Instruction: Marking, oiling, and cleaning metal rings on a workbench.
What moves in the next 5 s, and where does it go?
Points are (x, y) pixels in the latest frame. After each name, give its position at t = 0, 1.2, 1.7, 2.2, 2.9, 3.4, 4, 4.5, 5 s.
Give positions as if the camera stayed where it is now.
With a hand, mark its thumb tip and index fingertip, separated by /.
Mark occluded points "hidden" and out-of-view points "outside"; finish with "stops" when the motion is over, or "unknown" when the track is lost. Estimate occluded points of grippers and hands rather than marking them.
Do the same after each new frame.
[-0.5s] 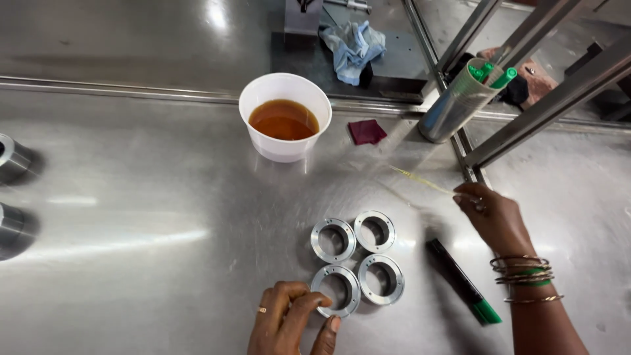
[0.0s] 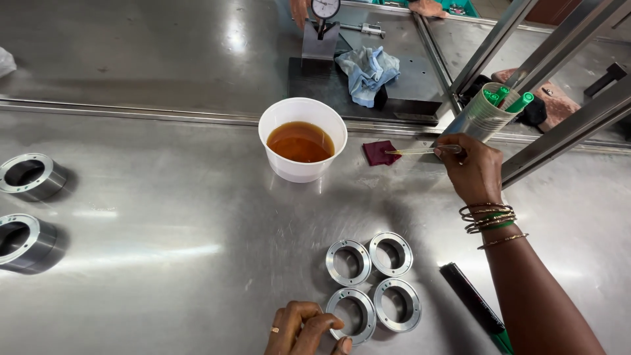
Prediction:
clear plastic dropper: (424, 151) hidden (522, 200) stops
small maroon cloth: (381, 153) (379, 145) (357, 273) (346, 311) (458, 258) (438, 274) (415, 292) (436, 272) (379, 322)
machined metal ring: (350, 315) hidden (307, 277) (350, 296) (281, 260) stops
machined metal ring: (348, 262) (348, 262) (348, 262) (348, 262) (348, 262) (392, 312) (294, 316) (253, 312) (253, 312)
machined metal ring: (397, 304) (397, 304) (397, 304) (397, 304) (397, 304) (397, 304) (397, 304) (361, 318) (410, 330)
right hand: (438, 149)/(442, 138) (382, 145)/(387, 142) (372, 259)/(366, 233) (361, 273)/(341, 258) (474, 252)/(462, 223) (407, 295)/(386, 267) (432, 289)/(412, 263) (444, 273)/(437, 241) (402, 300)/(379, 277)

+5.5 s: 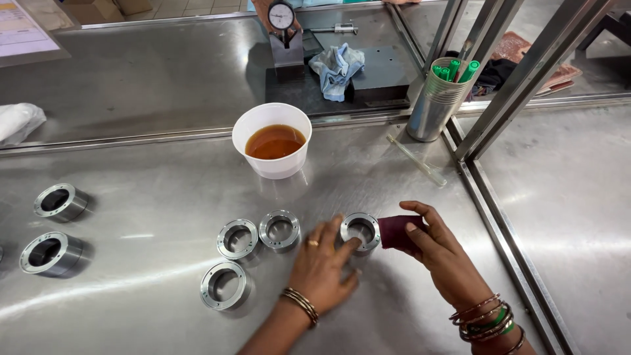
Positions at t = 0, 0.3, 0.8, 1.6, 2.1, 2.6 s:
small maroon cloth: (399, 233) (396, 240) (344, 297) (403, 179) stops
machined metal ring: (360, 232) (335, 270) (348, 287) (269, 261) (237, 259) (218, 279)
left hand: (346, 266)/(346, 232) (349, 292)/(329, 262) (371, 309)/(338, 261) (298, 284)/(286, 246) (307, 289)/(291, 261) (274, 270)/(258, 255)
right hand: (409, 225)/(399, 206) (403, 231)/(398, 208) (358, 275)/(345, 258) (419, 157)/(421, 144) (447, 179)/(453, 173) (450, 166)/(457, 161)

